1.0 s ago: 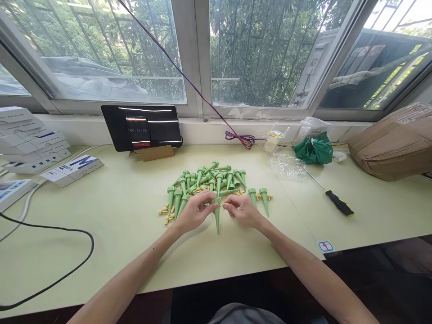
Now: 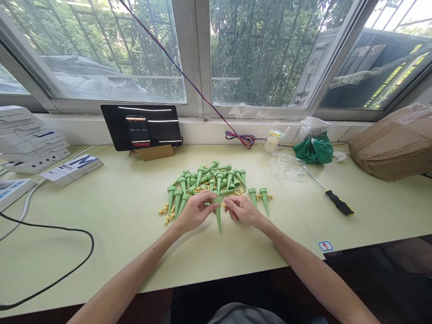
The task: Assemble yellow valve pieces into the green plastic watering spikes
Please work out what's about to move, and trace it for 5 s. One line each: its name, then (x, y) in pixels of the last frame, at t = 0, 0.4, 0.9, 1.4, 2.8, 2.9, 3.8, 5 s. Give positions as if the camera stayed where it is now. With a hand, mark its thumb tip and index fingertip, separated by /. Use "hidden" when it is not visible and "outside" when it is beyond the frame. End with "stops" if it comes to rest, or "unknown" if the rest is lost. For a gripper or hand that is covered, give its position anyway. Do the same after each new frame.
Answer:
green plastic watering spike: (218, 212) (219, 213) (219, 214) (219, 217) (241, 206) stops
yellow valve piece: (223, 205) (223, 205) (224, 206) hidden (246, 202) (247, 202) (250, 204) (251, 204)
left hand: (218, 204)/(219, 203) (219, 205)/(220, 203) (220, 205)/(221, 205) (221, 207)/(221, 204) (218, 206)/(218, 208) (218, 206)/(218, 209) (215, 201)/(216, 206) (209, 193)/(207, 202)
right hand: (224, 200)/(230, 213) (223, 203)/(228, 213) (223, 201)/(229, 214) (222, 206)/(219, 197) (244, 195)/(239, 195) (244, 195)/(239, 196) (251, 195)/(240, 196) (213, 208)/(215, 214)

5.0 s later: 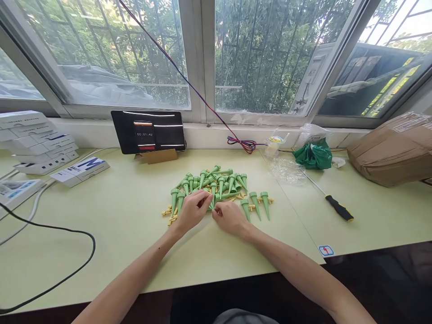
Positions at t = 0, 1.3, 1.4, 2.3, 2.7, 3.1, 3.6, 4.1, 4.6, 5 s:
green plastic watering spike: hidden (201, 190) (201, 191) (201, 197) (201, 198) (200, 199) (204, 199) stops
yellow valve piece: hidden (213, 209) (212, 211) (214, 206) (215, 207) hidden hidden hidden (213, 207) (218, 201)
left hand: (212, 196)/(209, 205) (210, 192)/(204, 185) (209, 191)/(204, 184) (203, 185)/(204, 186) (204, 186)/(206, 186) (205, 186)/(207, 189) (206, 187)/(208, 191) (205, 187)/(209, 190) (203, 185)/(206, 185) (205, 186)/(206, 188)
right hand: (215, 211)/(217, 217) (213, 215)/(219, 223) (212, 215)/(218, 223) (217, 207)/(214, 206) (216, 207)/(215, 209) (218, 208)/(218, 211) (217, 206)/(215, 209) (218, 203)/(218, 208) (214, 206)/(218, 207) (216, 203)/(217, 202)

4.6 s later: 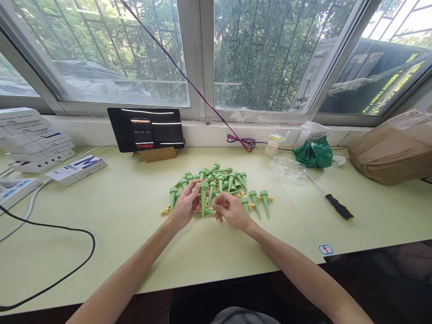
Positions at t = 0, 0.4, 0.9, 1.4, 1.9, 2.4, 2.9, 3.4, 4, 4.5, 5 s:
green plastic watering spike: (203, 197) (205, 198) (210, 200) (211, 201) (211, 202) (212, 202) stops
yellow valve piece: (212, 206) (217, 200) (216, 194) (217, 195) (217, 195) (217, 195) (218, 195) (218, 196) (219, 198) stops
left hand: (202, 184)/(204, 184) (204, 185)/(204, 187) (210, 192)/(212, 189) (211, 194)/(213, 188) (212, 195)/(215, 187) (213, 196)/(215, 188) (214, 195)/(214, 188) (215, 196)/(214, 191) stops
right hand: (213, 205)/(217, 206) (215, 202)/(216, 201) (220, 196)/(219, 196) (219, 197)/(218, 197) (221, 196)/(220, 198) (220, 197)/(219, 198) (220, 196)/(219, 197) (222, 195)/(218, 197) (221, 196)/(220, 199) stops

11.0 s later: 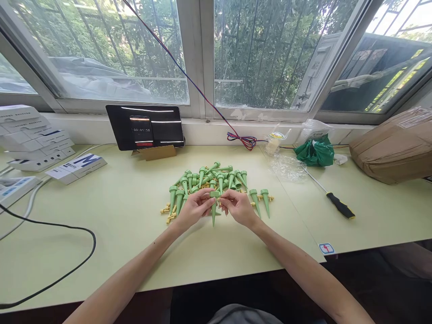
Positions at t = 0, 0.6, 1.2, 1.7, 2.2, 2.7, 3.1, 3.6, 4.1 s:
green plastic watering spike: (214, 206) (214, 206) (214, 206) (217, 210) (221, 217) stops
yellow valve piece: (219, 200) (219, 199) (219, 199) (222, 202) (226, 210) stops
left hand: (215, 200)/(217, 193) (215, 200)/(217, 193) (216, 199)/(217, 193) (218, 202)/(218, 198) (221, 208)/(222, 207) (220, 208)/(223, 206) (204, 191)/(208, 190) (208, 194)/(212, 192) (202, 188)/(205, 187)
right hand: (219, 199)/(221, 204) (219, 199)/(220, 204) (219, 198)/(221, 202) (220, 203)/(224, 207) (228, 194)/(229, 200) (231, 190)/(232, 196) (236, 183)/(235, 189) (233, 187)/(232, 193) (231, 188)/(231, 195)

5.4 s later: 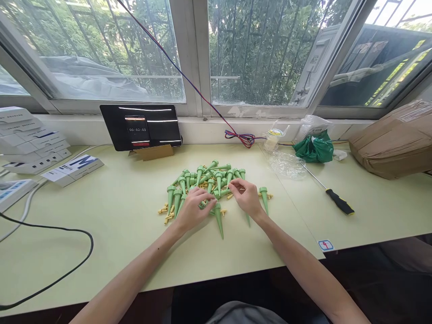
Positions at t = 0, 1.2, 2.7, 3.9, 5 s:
green plastic watering spike: (218, 217) (214, 209) (206, 203) stops
yellow valve piece: (223, 212) (220, 202) (214, 194) stops
left hand: (216, 201)/(215, 202) (212, 197)/(214, 198) (210, 192)/(210, 187) (212, 194)/(211, 189) (214, 195)/(212, 188)
right hand: (230, 184)/(229, 187) (230, 185)/(228, 187) (223, 192)/(222, 193) (218, 196)/(218, 196) (219, 196)/(219, 196)

